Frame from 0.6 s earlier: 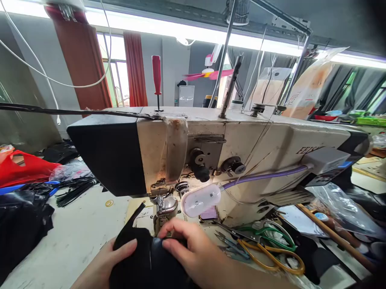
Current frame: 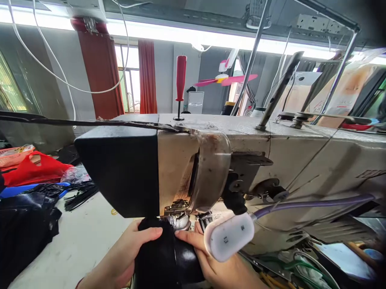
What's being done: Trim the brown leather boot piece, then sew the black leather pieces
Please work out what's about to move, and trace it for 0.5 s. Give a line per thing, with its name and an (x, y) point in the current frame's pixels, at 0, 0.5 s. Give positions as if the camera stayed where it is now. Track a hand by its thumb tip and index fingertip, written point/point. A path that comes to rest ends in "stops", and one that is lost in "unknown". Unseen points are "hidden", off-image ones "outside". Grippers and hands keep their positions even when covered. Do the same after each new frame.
left hand: (163, 226)/(159, 224) (166, 222)/(166, 223)

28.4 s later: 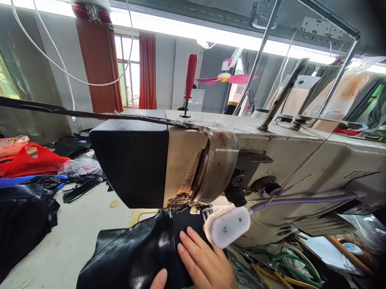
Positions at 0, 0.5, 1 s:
black leather boot piece: (145, 253) (143, 246) (138, 241)
right hand: (190, 260)/(179, 250) (190, 246)/(179, 233) (192, 243)/(179, 234)

